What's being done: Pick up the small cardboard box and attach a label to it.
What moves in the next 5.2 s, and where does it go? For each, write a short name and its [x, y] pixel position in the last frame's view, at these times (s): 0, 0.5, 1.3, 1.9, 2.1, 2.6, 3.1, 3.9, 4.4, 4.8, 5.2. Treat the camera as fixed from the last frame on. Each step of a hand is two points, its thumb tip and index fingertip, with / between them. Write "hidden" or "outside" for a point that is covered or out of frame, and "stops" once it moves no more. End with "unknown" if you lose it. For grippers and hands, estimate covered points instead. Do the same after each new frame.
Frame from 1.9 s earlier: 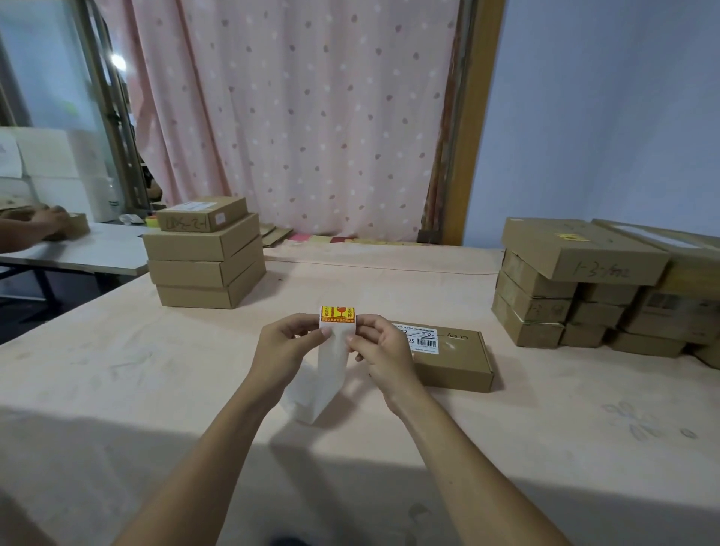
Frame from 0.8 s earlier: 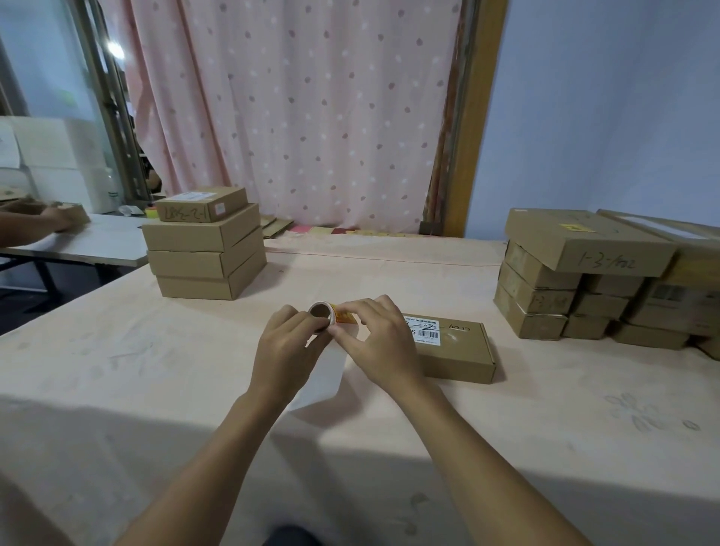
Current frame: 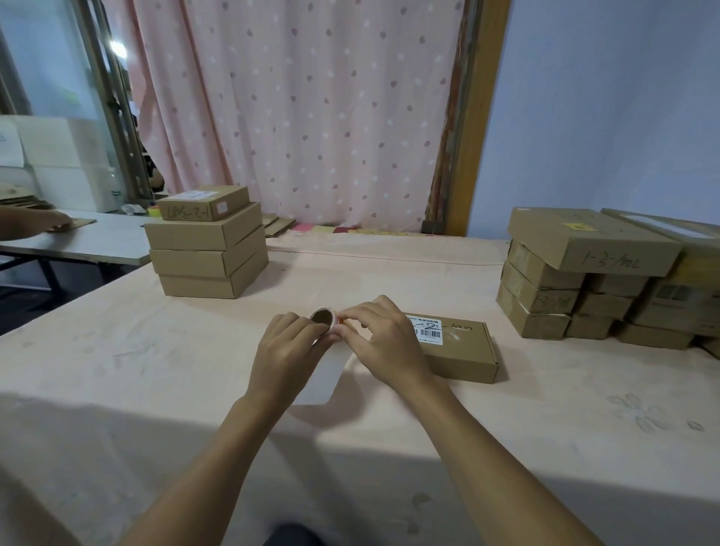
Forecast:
roll of yellow stickers with white backing strip: [324, 320] [324, 322] [331, 322] [327, 341] [328, 343] [322, 344] stops
small cardboard box with scribbled white label: [442, 346] [442, 346] [442, 346] [442, 346] [442, 346] [442, 346] [442, 346] [442, 346] [442, 346] [439, 340] [452, 333]
yellow and red fragile sticker: hidden hidden [369, 312] [400, 316] [409, 317] [436, 330] [474, 338] [468, 344] [465, 348] [462, 344] [478, 332]
left hand: [333, 328]/[319, 330] [329, 328]/[317, 334] [325, 329]/[317, 332] [323, 349]/[319, 348] [342, 339]/[331, 328] [436, 318]/[440, 326] [462, 328]/[465, 335] [454, 329]/[454, 331] [449, 339]/[445, 343] [407, 335]/[389, 332] [396, 327]/[385, 317]
right hand: [337, 322]/[342, 315] [336, 326]/[337, 321] [390, 310]/[388, 315] [418, 311]/[419, 314] [427, 314]/[430, 310] [445, 329]/[452, 332] [506, 350]/[511, 352] [479, 363]/[477, 350] [479, 362]/[478, 350] [503, 349]/[509, 339] [502, 344]/[500, 343]

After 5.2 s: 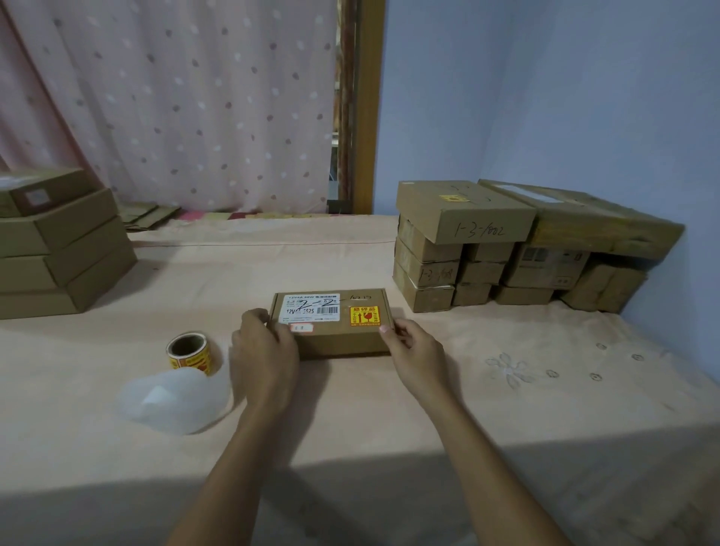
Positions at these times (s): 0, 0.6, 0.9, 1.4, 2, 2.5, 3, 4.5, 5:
small cardboard box with scribbled white label: [332, 322] [355, 292] [351, 289] [355, 290] stops
small cardboard box with white barcode label: [39, 191] [39, 191] [39, 191] [39, 191] [39, 191] [39, 191] [39, 191] [146, 140] [279, 278]
yellow and red fragile sticker: [364, 315] [385, 287] stops
left hand: [273, 323]/[263, 314] [309, 295]/[312, 295] [304, 298]/[305, 296] [311, 308]/[309, 295] [302, 287]/[290, 273] [75, 265]/[81, 258] outside [91, 200]/[75, 183] [248, 334]/[237, 324]
right hand: [386, 326]/[387, 324] [401, 295]/[410, 293] [398, 301]/[405, 292] [400, 306]/[408, 292] [375, 303]/[375, 296] [234, 273]/[232, 265] [20, 236]/[41, 222] [167, 182]/[183, 169] [317, 315]/[319, 307]

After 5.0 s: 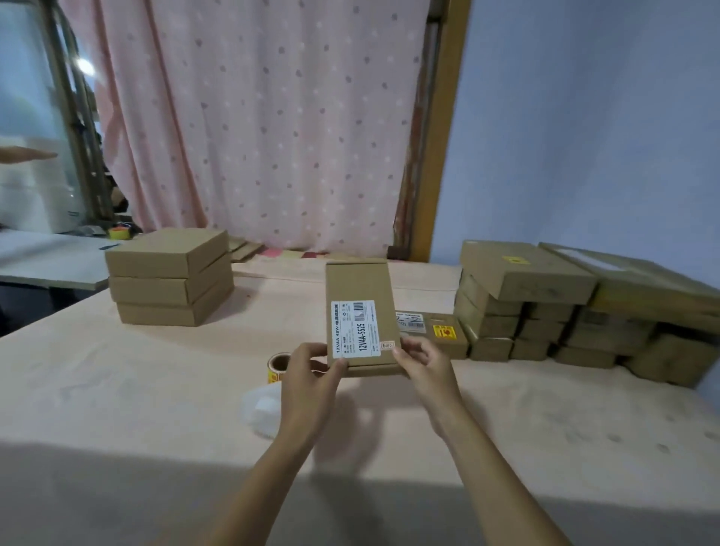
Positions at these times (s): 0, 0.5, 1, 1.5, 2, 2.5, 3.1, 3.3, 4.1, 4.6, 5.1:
roll of yellow stickers with white backing strip: [279, 368] [279, 368] [279, 368] [290, 368] [267, 370] [288, 323] [297, 324] [277, 322] [265, 332] [258, 340] [266, 335]
small cardboard box with white barcode label: [362, 315] [379, 373] [361, 380] [345, 390] stops
yellow and red fragile sticker: hidden hidden hidden hidden hidden hidden [296, 315] [282, 313] [275, 325] [267, 327] [305, 317]
left hand: [341, 359]/[333, 349] [360, 414]/[350, 401] [333, 408]/[332, 389] [298, 362]/[288, 376] [278, 370]/[282, 367] [274, 340]/[270, 328] [294, 335]/[295, 325] [285, 333]/[274, 336] [272, 335]/[262, 346] [273, 344]/[257, 357] [255, 352]/[249, 351]
right hand: [393, 350]/[395, 344] [409, 397]/[409, 382] [385, 402]/[387, 395] [389, 375]/[389, 386] [331, 369]/[328, 375] [308, 320]/[298, 329] [309, 345]/[309, 326] [313, 333]/[314, 303] [285, 330]/[288, 322] [283, 324]/[284, 328] [326, 305]/[321, 311]

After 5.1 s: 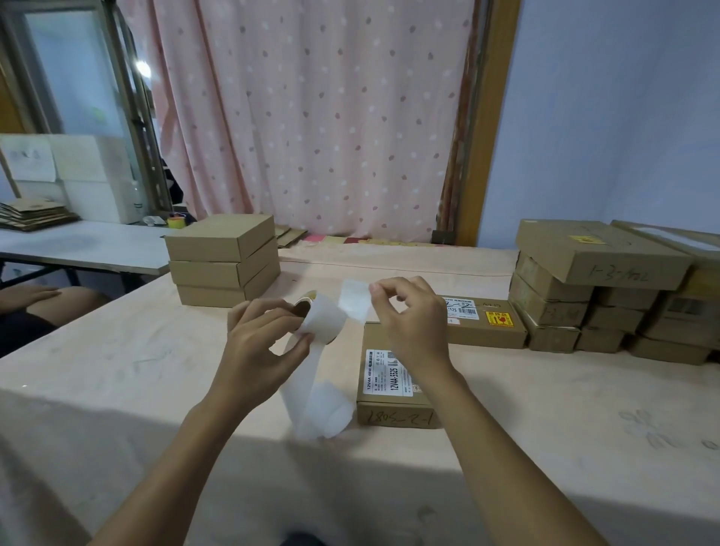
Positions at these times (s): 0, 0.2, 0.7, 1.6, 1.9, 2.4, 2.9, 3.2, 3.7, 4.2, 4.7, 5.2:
roll of yellow stickers with white backing strip: [316, 316] [295, 310] [292, 336] [285, 344] stops
small cardboard box with white barcode label: [396, 375] [396, 375] [396, 375] [396, 375] [396, 375] [396, 375] [396, 375] [396, 375] [411, 365] [425, 346] [435, 313] [511, 306]
yellow and red fragile sticker: [356, 299] [376, 289] [404, 310] [413, 329] [413, 343] [412, 342] [406, 338] [405, 340] [404, 340] [408, 311] [392, 291] [459, 295]
left hand: [306, 334]/[300, 332] [288, 323]/[280, 321] [276, 348]/[274, 351] [396, 328]/[397, 340] [395, 341]/[398, 351] [397, 344]/[398, 353] [397, 345]/[401, 344] [400, 348]/[401, 345] [380, 344]/[369, 345] [377, 328]/[351, 320] [397, 321]/[393, 326] [429, 317]/[404, 322]
right hand: [377, 287]/[371, 293] [400, 279]/[392, 285] [424, 302]/[419, 309] [414, 346]/[418, 339] [432, 347]/[439, 340] [428, 340]/[431, 339] [417, 333]/[416, 331] [417, 334]/[413, 331] [414, 339]/[424, 338] [427, 327]/[427, 312] [479, 309]/[478, 326] [524, 327]/[525, 327]

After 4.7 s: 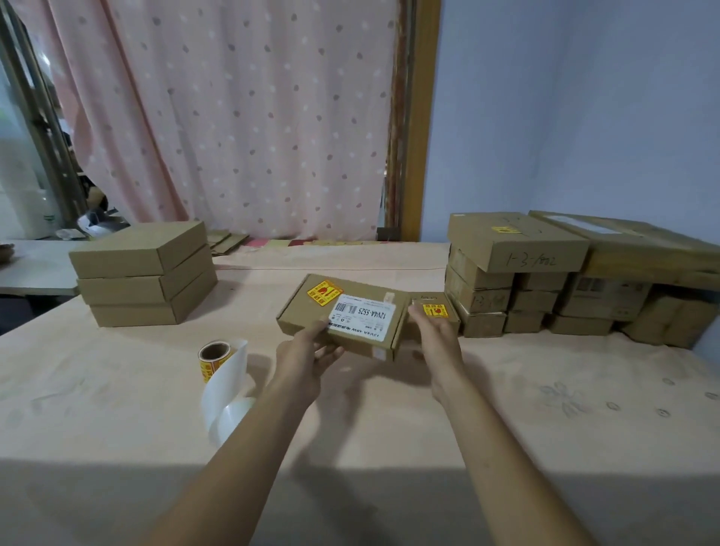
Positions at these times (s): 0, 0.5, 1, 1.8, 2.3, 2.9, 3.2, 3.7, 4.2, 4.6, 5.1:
small cardboard box with scribbled white label: [422, 310] [422, 310] [422, 310] [400, 326] [399, 331] [392, 344] [393, 347] [408, 352] [404, 353] [422, 345] [422, 347]
small cardboard box with white barcode label: [343, 315] [415, 307] [409, 301] [388, 305] [380, 300] [383, 302] [392, 303] [408, 303] [404, 303] [422, 298] [424, 298]
yellow and red fragile sticker: [324, 293] [390, 293] [385, 290] [371, 287] [368, 279] [379, 279] [397, 279] [417, 282] [417, 281] [424, 276] [427, 276]
left hand: [330, 323]/[328, 329] [365, 316]/[342, 322] [369, 315]/[366, 303] [376, 318]/[363, 314] [385, 309]/[377, 297] [368, 314]/[378, 308] [361, 309]/[376, 315] [402, 327]/[398, 305] [391, 338]/[385, 324] [408, 346]/[414, 317] [410, 346]/[414, 320]
right hand: [409, 304]/[411, 320] [455, 316]/[457, 316] [447, 307]/[455, 314] [424, 308]/[435, 296] [429, 302]/[442, 299] [411, 320]/[426, 326] [418, 315]/[431, 329] [432, 314]/[437, 310] [422, 342]/[435, 320] [439, 327]/[458, 314] [440, 327]/[459, 318]

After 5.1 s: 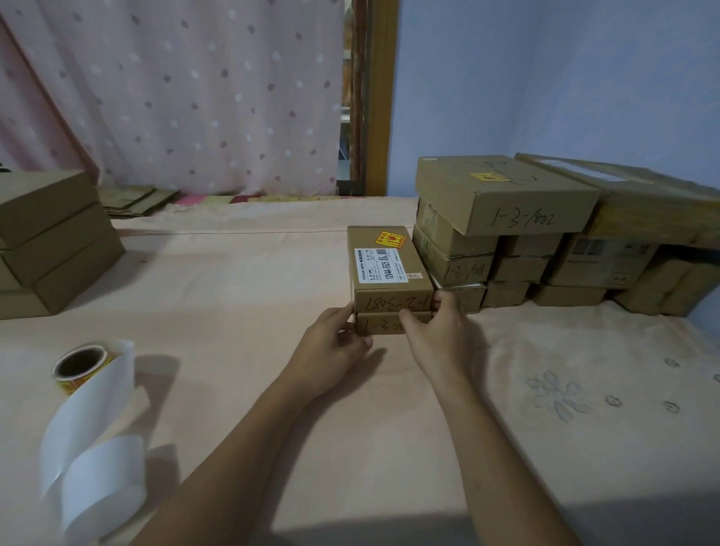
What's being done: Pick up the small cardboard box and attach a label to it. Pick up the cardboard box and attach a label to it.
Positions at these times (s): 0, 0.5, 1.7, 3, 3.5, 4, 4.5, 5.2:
small cardboard box with scribbled white label: [387, 323] [385, 321] [412, 306] stops
plain cardboard box: [36, 205] [36, 205] [36, 205] [54, 197] [165, 187] [299, 258] [287, 311] [286, 331]
left hand: [366, 335]/[371, 300] [368, 337]/[367, 301] outside outside outside [202, 351]/[186, 284] [140, 372]/[152, 322] [103, 375]/[68, 379]
right hand: [406, 307]/[430, 294] [412, 299]/[431, 301] [24, 272]/[72, 254] outside/[20, 200] [159, 230]/[157, 229] [402, 240]/[355, 265] [357, 337]/[348, 341] [346, 342]/[336, 353]

